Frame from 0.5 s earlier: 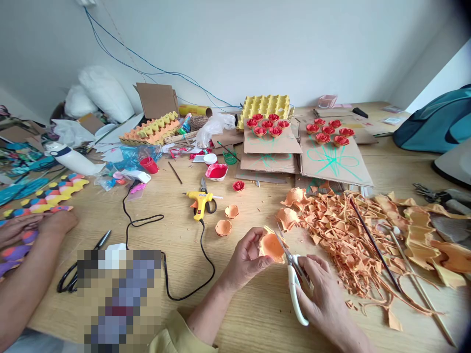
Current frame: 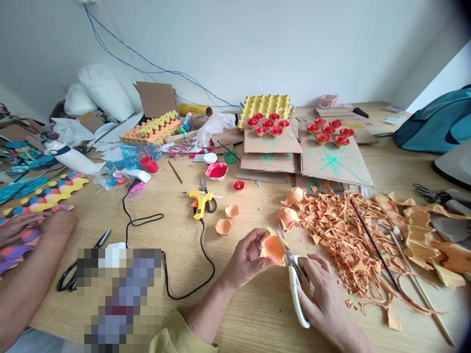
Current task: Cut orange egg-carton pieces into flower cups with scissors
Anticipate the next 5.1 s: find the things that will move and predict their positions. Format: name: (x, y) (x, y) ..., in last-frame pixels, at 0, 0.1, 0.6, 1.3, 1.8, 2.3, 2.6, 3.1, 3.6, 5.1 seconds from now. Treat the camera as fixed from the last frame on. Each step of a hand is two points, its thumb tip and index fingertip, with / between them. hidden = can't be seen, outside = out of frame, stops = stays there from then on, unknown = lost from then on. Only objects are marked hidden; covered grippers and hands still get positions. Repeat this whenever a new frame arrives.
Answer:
orange egg-carton cup: (273, 248) (273, 248) (273, 250) (272, 251) (272, 253) (269, 250) (272, 252) (270, 252) (274, 255) (275, 260)
left hand: (276, 263)/(273, 241) (275, 262)/(272, 239) (275, 265)/(273, 240) (271, 263)/(273, 238) (271, 266)/(274, 240) (265, 260)/(269, 237) (270, 266)/(272, 239) (265, 259)/(270, 238) (270, 266)/(273, 244) (270, 267)/(272, 250)
right hand: (290, 281)/(294, 279) (290, 281)/(294, 280) (291, 282)/(293, 279) (291, 282)/(296, 283) (290, 282)/(296, 283) (290, 284)/(292, 277) (290, 284)/(292, 280) (290, 282)/(298, 291) (290, 282)/(296, 286) (289, 284)/(293, 282)

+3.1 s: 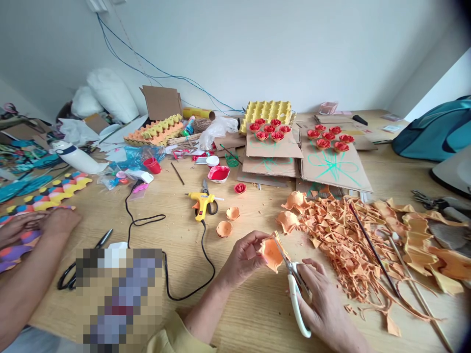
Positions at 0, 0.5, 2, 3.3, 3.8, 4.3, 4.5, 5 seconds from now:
white-handled scissors: (293, 275) (294, 273) (294, 275) (293, 275) (293, 273) (295, 268) stops
orange egg-carton cup: (271, 254) (274, 257) (275, 262) (274, 263) (274, 259) (278, 253) stops
left hand: (266, 260)/(271, 241) (271, 267)/(274, 246) (271, 268)/(273, 252) (268, 258)/(272, 253) (266, 263)/(275, 247) (286, 278)/(275, 242) (281, 269)/(271, 240) (283, 273)/(272, 245)
right hand: (290, 285)/(298, 294) (290, 285)/(296, 289) (289, 287)/(293, 285) (289, 286)/(297, 294) (289, 283)/(299, 296) (289, 282)/(296, 286) (288, 282)/(293, 284) (290, 280)/(298, 290)

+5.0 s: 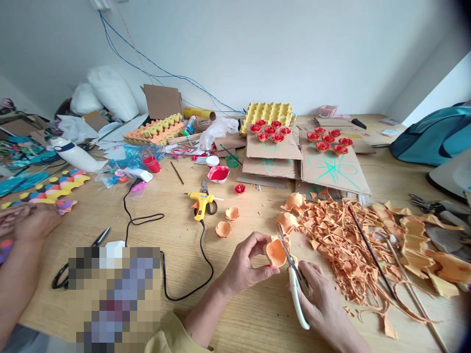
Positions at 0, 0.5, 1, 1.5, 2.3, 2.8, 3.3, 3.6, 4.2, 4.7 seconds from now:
left hand: (282, 274)/(272, 246) (283, 277)/(274, 248) (281, 276)/(275, 247) (279, 275)/(275, 244) (277, 274)/(276, 244) (266, 256)/(269, 236) (269, 260)/(271, 240) (270, 265)/(272, 242) (264, 260)/(270, 242) (269, 266)/(273, 247)
right hand: (289, 282)/(297, 291) (291, 282)/(299, 292) (292, 284)/(298, 292) (291, 284)/(295, 292) (292, 283)/(298, 296) (288, 284)/(295, 295) (287, 285)/(290, 283) (287, 284)/(292, 282) (291, 287)/(302, 298) (290, 285)/(299, 292)

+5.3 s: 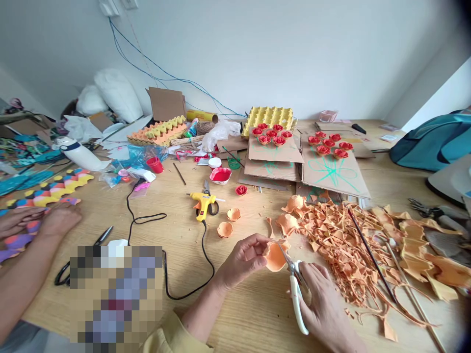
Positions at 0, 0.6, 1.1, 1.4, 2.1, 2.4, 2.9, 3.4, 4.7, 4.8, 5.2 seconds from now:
orange egg-carton cup: (275, 257) (275, 258) (276, 259) (277, 255) (276, 255) (274, 249) (275, 253) (275, 253) (269, 240) (272, 245) (279, 254)
left hand: (268, 262)/(273, 247) (268, 261)/(273, 249) (270, 262)/(277, 249) (278, 276)/(275, 244) (275, 270)/(273, 244) (272, 263)/(269, 240) (275, 271)/(273, 244) (273, 270)/(273, 244) (263, 248)/(263, 233) (268, 255)/(267, 236) (277, 268)/(274, 245)
right hand: (290, 285)/(296, 289) (291, 287)/(297, 291) (289, 287)/(294, 291) (289, 282)/(294, 285) (291, 282)/(292, 280) (288, 284)/(290, 277) (288, 284)/(295, 287) (292, 286)/(303, 298) (287, 287)/(293, 291) (289, 287)/(295, 290) (291, 285)/(296, 285)

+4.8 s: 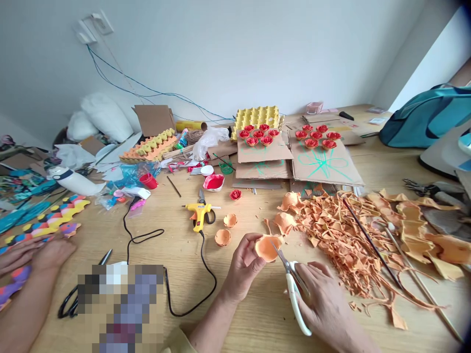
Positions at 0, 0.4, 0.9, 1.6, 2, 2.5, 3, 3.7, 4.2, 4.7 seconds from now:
white-handled scissors: (291, 274) (295, 273) (295, 275) (295, 275) (294, 276) (295, 276) (295, 278) (296, 274) (295, 272) (316, 257)
orange egg-carton cup: (268, 248) (274, 257) (273, 259) (273, 260) (268, 257) (271, 259) (272, 261) (261, 247) (259, 246) (280, 266)
left hand: (264, 260)/(262, 240) (273, 273)/(269, 249) (271, 275)/(269, 250) (271, 274)/(270, 250) (264, 264)/(268, 247) (267, 266)/(272, 251) (268, 266)/(274, 254) (254, 247)/(266, 240) (247, 238)/(265, 237) (264, 247)/(293, 276)
right hand: (292, 288)/(297, 291) (294, 286)/(298, 286) (294, 287)/(303, 294) (293, 288)/(300, 289) (293, 287)/(304, 299) (293, 289)/(304, 300) (291, 289)/(302, 300) (291, 284)/(298, 298) (291, 285)/(294, 292) (297, 277)/(297, 259)

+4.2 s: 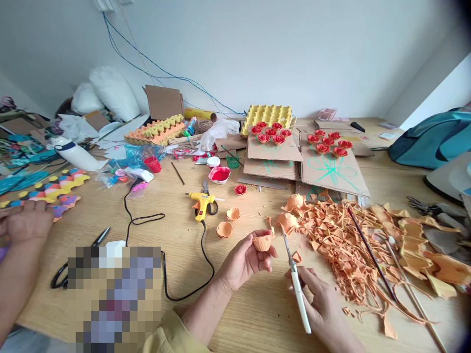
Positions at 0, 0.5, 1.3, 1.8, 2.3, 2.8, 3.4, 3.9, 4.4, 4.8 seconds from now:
white-handled scissors: (295, 272) (319, 260) (318, 260) (314, 262) (316, 262) (311, 265) (318, 261) (324, 258) (321, 257) (320, 255)
orange egg-carton cup: (263, 242) (281, 264) (289, 271) (288, 273) (288, 274) (287, 277) (287, 273) (286, 264) stops
left hand: (252, 233)/(269, 234) (266, 244)/(293, 275) (286, 266)/(286, 268) (278, 265)/(283, 270) (277, 264)/(283, 266) (278, 270)/(279, 273) (281, 258)/(283, 263) (285, 264)/(285, 260) (292, 276)/(287, 261) (287, 274)/(294, 263)
right hand: (290, 283)/(292, 291) (298, 277)/(298, 259) (296, 276)/(298, 260) (294, 281)/(297, 265) (293, 281)/(297, 264) (290, 285)/(293, 271) (295, 280)/(297, 263) (301, 274)/(303, 258) (299, 272)/(301, 259) (299, 270)/(302, 257)

